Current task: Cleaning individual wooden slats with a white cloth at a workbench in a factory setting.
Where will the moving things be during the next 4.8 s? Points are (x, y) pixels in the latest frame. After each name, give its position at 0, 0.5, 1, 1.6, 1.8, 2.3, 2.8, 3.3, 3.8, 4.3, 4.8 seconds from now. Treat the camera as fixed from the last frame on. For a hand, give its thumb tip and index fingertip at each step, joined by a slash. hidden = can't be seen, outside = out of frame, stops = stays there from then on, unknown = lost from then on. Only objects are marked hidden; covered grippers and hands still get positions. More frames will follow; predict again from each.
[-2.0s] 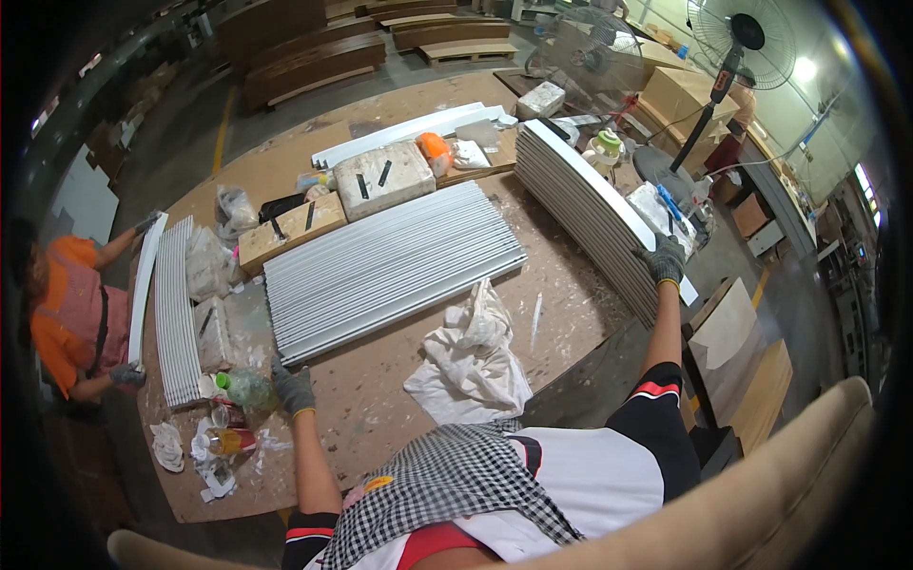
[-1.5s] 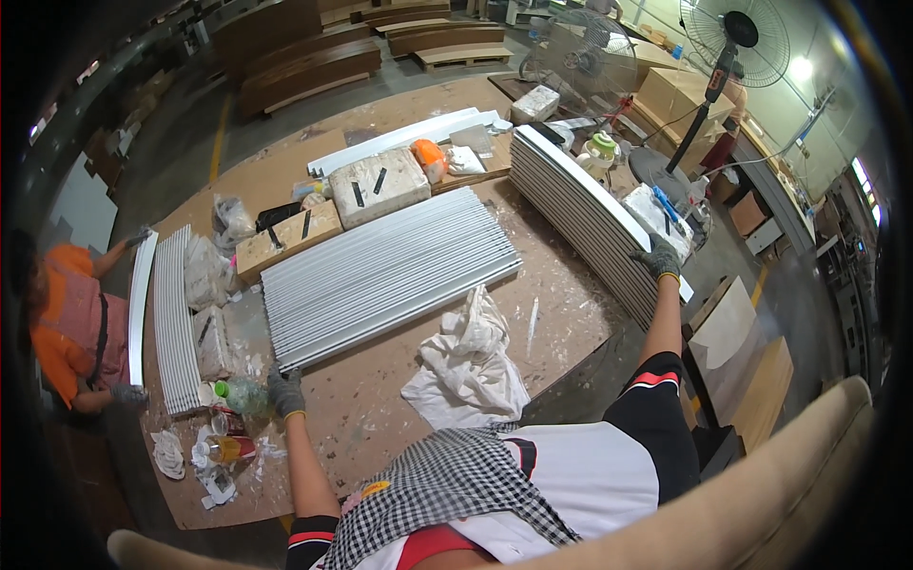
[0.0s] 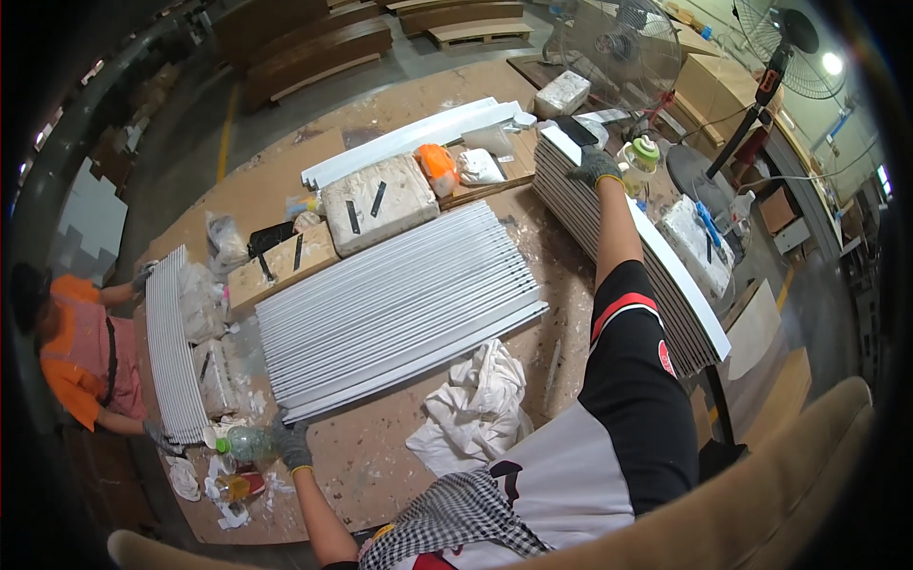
long white wooden slat: (649, 232) (643, 225) (646, 221) (658, 250) stops
long white wooden slat: (421, 363) (418, 360) (417, 351) (425, 365) (422, 372) (449, 390) (448, 374) (443, 374) (446, 372) (447, 366) (442, 376)
large white cloth: (474, 409) (474, 409) (474, 409) (474, 409) (466, 416) (484, 468) (529, 401) (554, 369) (410, 455) (439, 442) (554, 357)
left hand: (303, 424)/(284, 411) (305, 420)/(286, 409) (305, 411)/(289, 400) (316, 435)/(313, 430) (318, 444)/(317, 441) (334, 453)/(334, 447) (331, 441)/(334, 440) (319, 441)/(330, 438) (317, 439)/(333, 432) (337, 438)/(340, 433) (328, 443)/(333, 438)
right hand: (568, 177)/(586, 155) (637, 254)/(649, 210) (697, 345)/(715, 300) (550, 349)/(566, 321) (466, 378)/(486, 345) (455, 445)/(438, 411) (498, 368)/(492, 339) (528, 318)/(536, 296) (347, 477)/(325, 462) (386, 450)/(368, 433) (539, 312)/(543, 295)

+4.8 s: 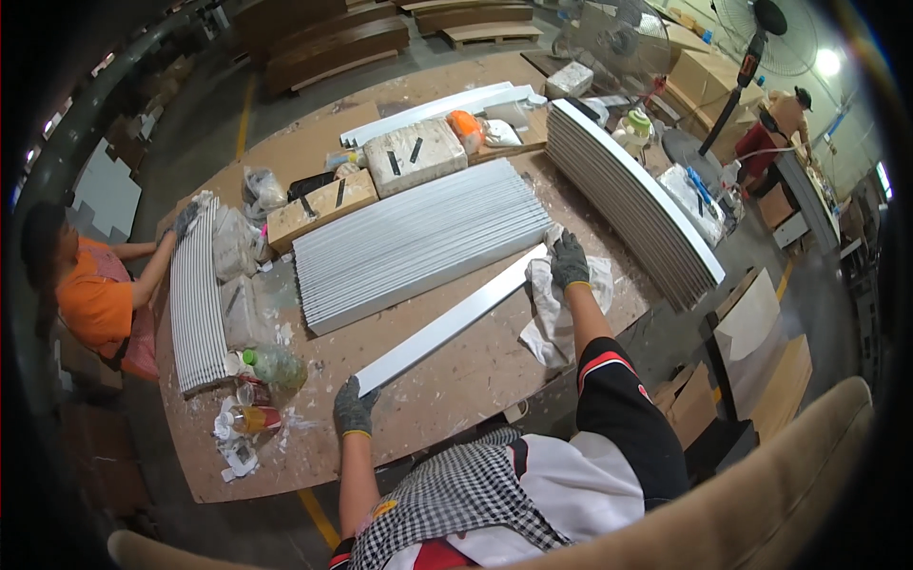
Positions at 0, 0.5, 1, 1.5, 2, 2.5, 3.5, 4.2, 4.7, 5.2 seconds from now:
large white cloth: (565, 299) (455, 384) (365, 395) (359, 386) (387, 391) (367, 390) (506, 352) (588, 298) (588, 308) (494, 356)
green-capped plastic bottle: (277, 366) (277, 366) (292, 343) (307, 321) (322, 301) (285, 328) (276, 370) stops
left hand: (350, 379)/(354, 376) (358, 370)/(362, 367) (365, 378)/(361, 371) (369, 378)/(361, 369) (368, 376)/(366, 370) (378, 386)/(370, 377) (365, 373)/(364, 370) (347, 376)/(355, 374) (357, 379)/(361, 376) (352, 361)/(377, 358)
right hand: (550, 255)/(553, 241) (390, 387)/(380, 376) (268, 372)/(250, 355) (256, 365)/(254, 354) (360, 299)/(344, 300) (328, 306)/(327, 301) (540, 282)/(545, 235) (516, 289)/(515, 267) (518, 286)/(521, 270) (396, 382)/(387, 356)

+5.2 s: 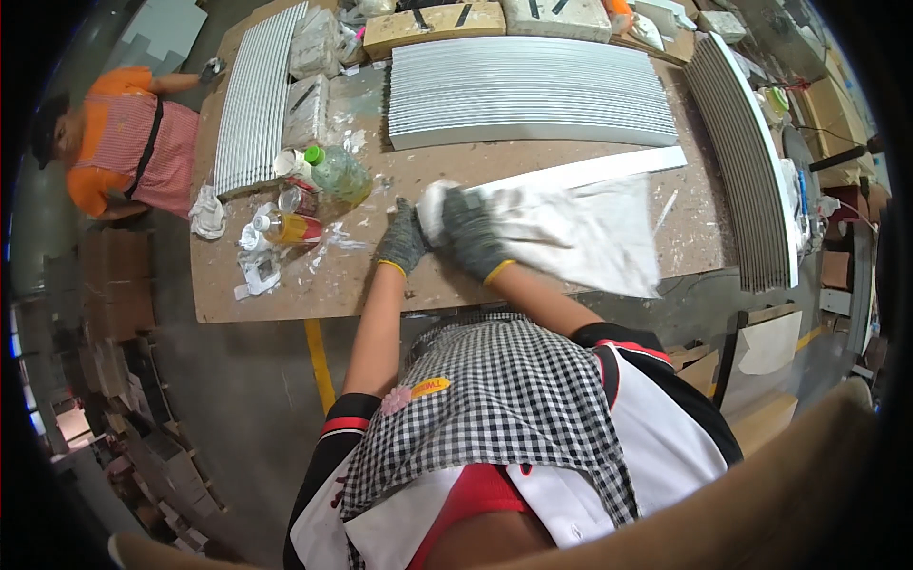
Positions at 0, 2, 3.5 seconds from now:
large white cloth: (571, 232) (551, 243) (546, 207)
left hand: (408, 194)/(436, 198) (430, 221)/(428, 209) (431, 230)/(412, 211)
right hand: (457, 227)/(457, 195) (444, 234)/(438, 204) (557, 182)/(545, 173)

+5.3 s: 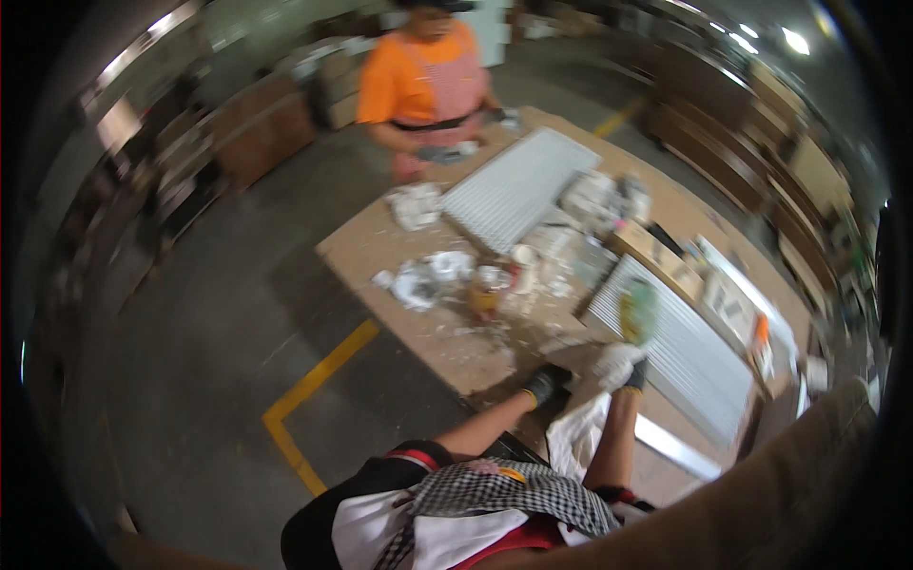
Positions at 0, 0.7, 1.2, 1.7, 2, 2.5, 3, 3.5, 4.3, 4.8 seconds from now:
long white wooden slat: (649, 433) hidden hidden (613, 410) (625, 420) stops
large white cloth: (585, 406) (563, 369) (556, 365) (631, 440) (611, 453) (620, 462) (614, 460) (672, 498) (682, 507) (695, 510)
green-capped plastic bottle: (636, 309) (570, 298) (517, 305) (526, 298) stops
left hand: (548, 390)/(546, 379) (558, 372)/(559, 369) (553, 371)/(555, 371) (549, 392)/(546, 368) (546, 397)/(549, 373) (543, 396)/(544, 375) (540, 392)/(543, 372) stops
right hand: (631, 363)/(625, 343) (603, 309)/(603, 298) (538, 277)/(540, 257) (712, 395)/(705, 402) (638, 400)/(637, 394) (578, 413)/(599, 392) (562, 409)/(584, 388) (661, 445)/(677, 435) (678, 459)/(692, 455) (697, 457)/(706, 455)

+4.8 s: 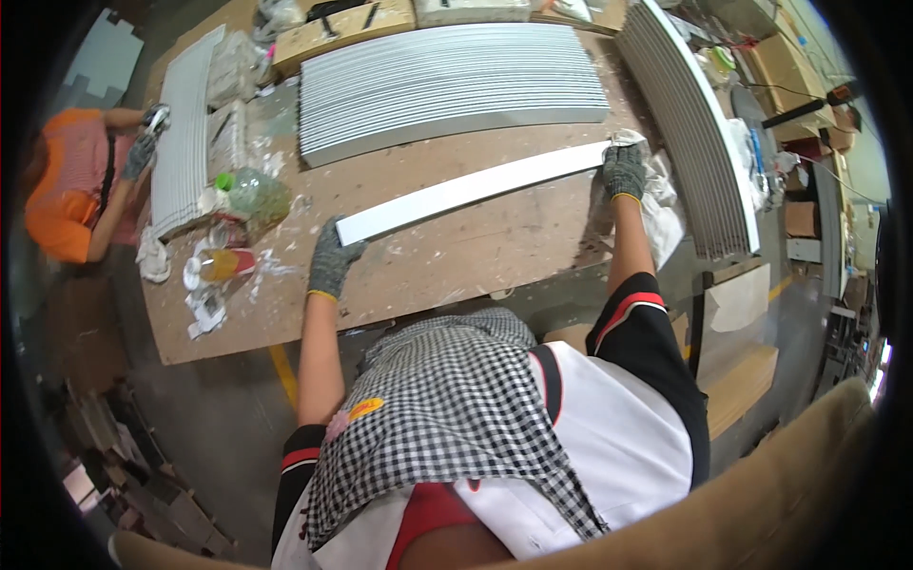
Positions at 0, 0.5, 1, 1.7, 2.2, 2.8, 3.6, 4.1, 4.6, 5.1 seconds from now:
long white wooden slat: (478, 184) (471, 193) (453, 234) (346, 419) (287, 203) (500, 86) (709, 111) (710, 109) (711, 111) (705, 89)
long white wooden slat: hidden hidden hidden hidden hidden hidden (454, 132) (453, 141) (454, 140) (472, 175)
large white cloth: (656, 207) (469, 227) (466, 231) (447, 216) (486, 212) (484, 213) (484, 213) (484, 213) (484, 213) (489, 223)
left hand: (363, 244)/(348, 221) (351, 244)/(353, 226) (265, 292)/(255, 274) (161, 344)/(182, 323) (123, 301)/(113, 269) (372, 122)/(367, 95) (321, 182)/(289, 161) (307, 186)/(297, 169) (316, 196)/(312, 187) (356, 254)/(333, 240)
right hand: (610, 149)/(620, 139) (374, 238)/(363, 218) (463, 189)/(455, 172) (435, 201)/(433, 171) (554, 210)/(568, 187) (577, 180)/(602, 133) (710, 159)/(729, 149) (710, 153)/(726, 142) (714, 149)/(736, 143) (553, 188)/(546, 168)

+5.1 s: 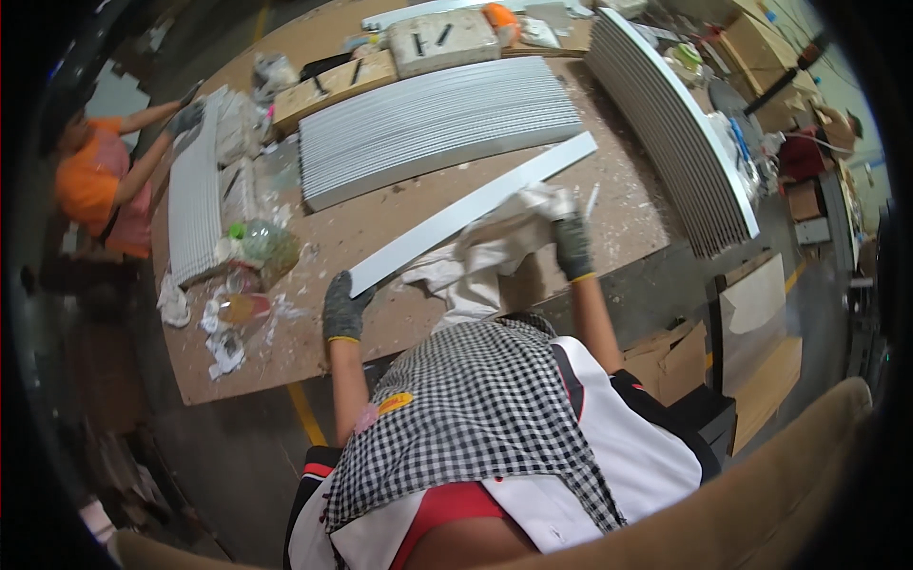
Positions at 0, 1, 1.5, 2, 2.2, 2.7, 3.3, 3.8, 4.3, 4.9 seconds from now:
long white wooden slat: (474, 207) (484, 205) (482, 207) (481, 206) (479, 211) (476, 208) (488, 200) (487, 197) (490, 199) (502, 198)
large white cloth: (488, 249) (451, 268) (480, 266) (530, 230) (542, 215) (406, 301) (338, 258) (423, 209) (369, 227) (363, 227)
green-capped plastic bottle: (267, 247) (267, 247) (267, 247) (267, 247) (267, 247) (267, 247) (326, 186) (380, 141) (293, 244) (266, 248)
left hand: (366, 287)/(344, 274) (378, 287)/(367, 274) (374, 276)/(367, 281) (355, 272)/(367, 274) (355, 276)/(365, 277) (362, 284)/(353, 278) (381, 266)/(372, 255) (371, 273)/(369, 263) (375, 269)/(377, 274) (397, 268)/(388, 263)
right hand: (541, 207)/(533, 189) (429, 233)/(426, 208) (494, 212)/(489, 185) (570, 169)/(577, 143) (580, 157)/(582, 135) (354, 281)/(343, 263) (260, 226)/(250, 195) (395, 165)/(408, 145) (313, 190)/(320, 164) (334, 183)/(329, 155)

